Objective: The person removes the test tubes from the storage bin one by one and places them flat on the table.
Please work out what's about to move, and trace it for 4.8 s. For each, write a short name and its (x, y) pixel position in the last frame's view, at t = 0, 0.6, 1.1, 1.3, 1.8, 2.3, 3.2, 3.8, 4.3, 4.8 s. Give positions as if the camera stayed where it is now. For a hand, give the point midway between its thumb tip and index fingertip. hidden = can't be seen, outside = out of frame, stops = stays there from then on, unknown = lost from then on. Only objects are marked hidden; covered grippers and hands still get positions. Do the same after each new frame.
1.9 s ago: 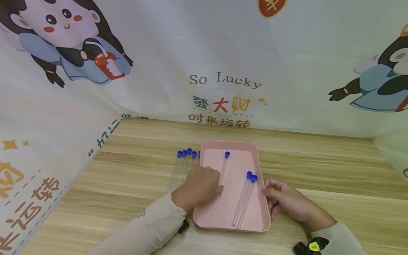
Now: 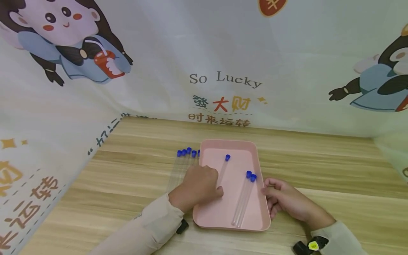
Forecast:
clear test tube with blue cap: (221, 177) (220, 180) (220, 180) (220, 183) (219, 185) (217, 182) (198, 165) (180, 157) (173, 160) (172, 162)
left hand: (211, 184) (209, 185) (206, 186) (205, 188) (202, 189) (198, 184) (181, 172) (169, 164) (164, 163) (163, 169)

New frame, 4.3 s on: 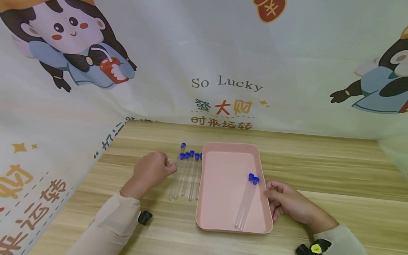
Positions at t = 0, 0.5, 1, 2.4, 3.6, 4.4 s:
clear test tube with blue cap: (176, 162) (175, 165) (176, 171) (170, 167) stops
left hand: (168, 166) (167, 172) (168, 176) (201, 168) (230, 199) (231, 206)

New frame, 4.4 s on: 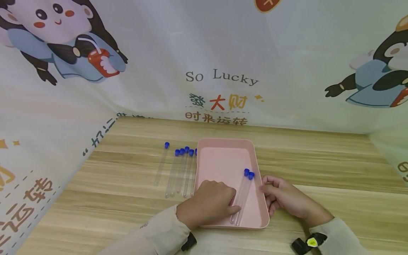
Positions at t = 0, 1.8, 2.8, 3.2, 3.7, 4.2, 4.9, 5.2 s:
clear test tube with blue cap: (239, 198) (226, 174) (187, 156) (177, 161) (169, 168) (167, 171) stops
left hand: (226, 202) (212, 182) (179, 168) (170, 170) (162, 174) (161, 176) stops

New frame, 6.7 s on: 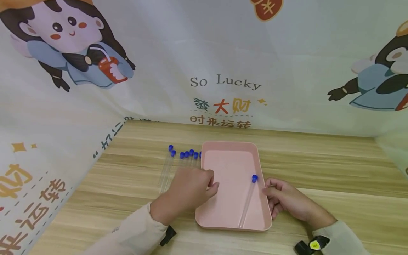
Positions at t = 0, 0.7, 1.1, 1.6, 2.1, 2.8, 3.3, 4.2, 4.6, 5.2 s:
clear test tube with blue cap: (248, 203) (248, 203) (248, 203) (248, 203) (248, 203) (248, 203) (248, 203) (249, 202) (244, 200) (238, 196)
left hand: (207, 182) (228, 201) (230, 202) (228, 202) (228, 202) (228, 203) (226, 202) (233, 206) (231, 205) (225, 200)

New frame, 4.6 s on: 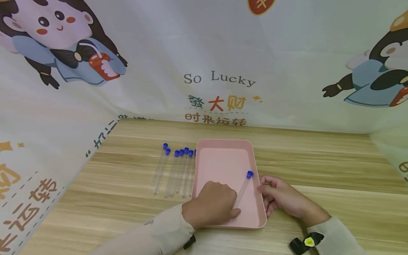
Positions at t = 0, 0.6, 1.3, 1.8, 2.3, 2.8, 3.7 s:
clear test tube with blue cap: (238, 198) (233, 194) (228, 184) (215, 175) (198, 167) (181, 163) (153, 165)
left hand: (226, 203) (220, 199) (215, 189) (203, 184) (186, 179) (172, 175) (147, 173)

